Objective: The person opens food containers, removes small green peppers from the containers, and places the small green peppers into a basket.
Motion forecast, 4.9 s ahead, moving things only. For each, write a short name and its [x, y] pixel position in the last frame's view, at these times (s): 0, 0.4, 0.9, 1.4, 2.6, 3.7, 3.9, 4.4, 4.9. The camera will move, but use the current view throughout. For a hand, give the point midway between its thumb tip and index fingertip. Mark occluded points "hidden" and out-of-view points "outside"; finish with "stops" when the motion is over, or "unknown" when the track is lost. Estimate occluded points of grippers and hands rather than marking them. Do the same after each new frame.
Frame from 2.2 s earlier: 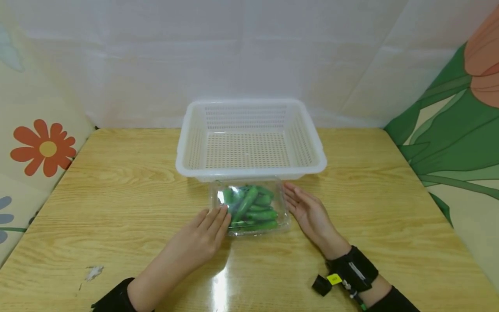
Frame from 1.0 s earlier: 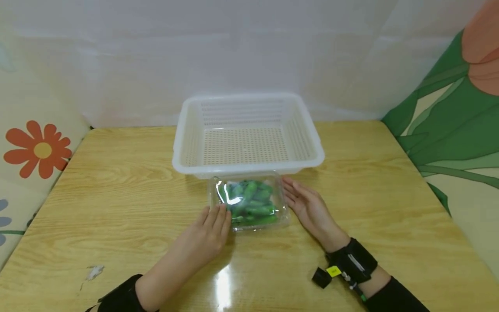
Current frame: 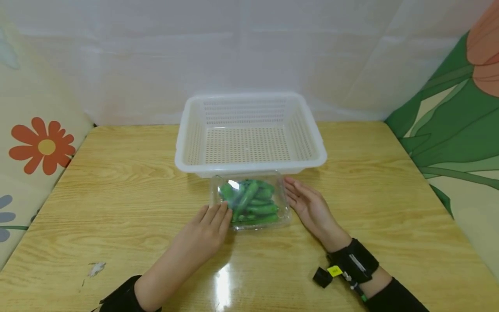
left hand: [234, 218] [235, 214] [254, 215] [268, 215] [288, 210] [289, 209] stops

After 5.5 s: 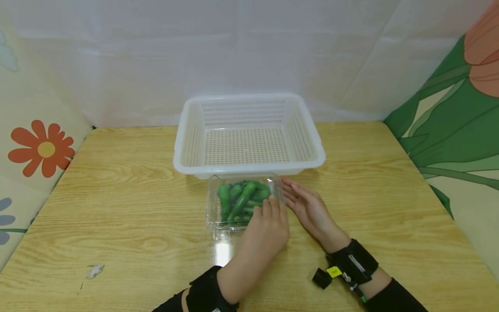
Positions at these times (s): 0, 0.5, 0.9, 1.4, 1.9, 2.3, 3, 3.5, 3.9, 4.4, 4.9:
clear plastic clamshell container: [246, 203] [245, 202] [244, 202] [244, 201] [243, 201] [244, 201] [243, 205] [241, 208] [242, 214] [244, 224] [250, 228]
left hand: [292, 209] [295, 213] [294, 211] [295, 206] [290, 197] [263, 185] [235, 180] [229, 184] [229, 188] [218, 194] [207, 210]
right hand: [298, 181] [298, 182] [297, 181] [298, 181] [298, 183] [292, 189] [290, 225] [289, 230] [294, 220] [304, 216] [308, 198]

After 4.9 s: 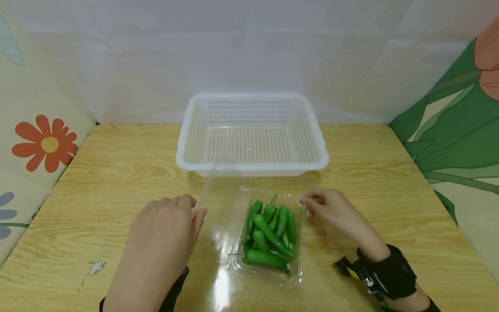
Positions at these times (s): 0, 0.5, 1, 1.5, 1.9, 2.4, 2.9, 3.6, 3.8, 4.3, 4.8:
clear plastic clamshell container: [252, 231] [257, 229] [263, 223] [260, 217] [257, 215] stops
left hand: [208, 212] [200, 224] [199, 236] [198, 229] [200, 228] [203, 227] [203, 227] [212, 215] [221, 210] [245, 205] [259, 204]
right hand: [312, 201] [311, 193] [312, 189] [314, 187] [313, 185] [313, 185] [313, 185] [315, 185] [316, 185] [316, 184] [304, 196]

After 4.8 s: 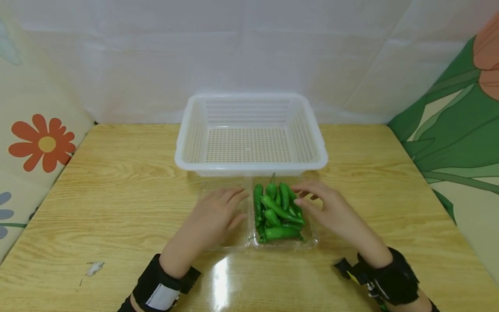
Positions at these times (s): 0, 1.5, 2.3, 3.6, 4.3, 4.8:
small green pepper: [282, 233] [281, 233] [280, 226] [293, 191] [290, 166] [303, 154]
right hand: [303, 196] [290, 235] [287, 226] [300, 189] [298, 167] [314, 154]

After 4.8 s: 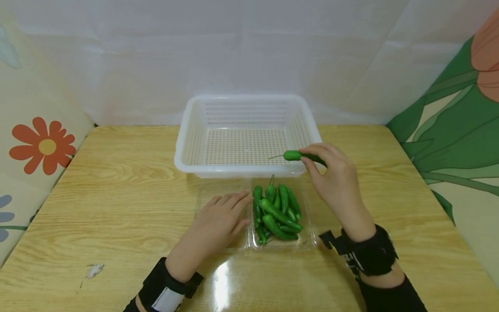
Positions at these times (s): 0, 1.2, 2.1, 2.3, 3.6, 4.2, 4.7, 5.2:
right hand: [313, 156] [311, 157] [310, 156] [309, 155] [289, 189] [283, 203] [286, 210] [289, 216]

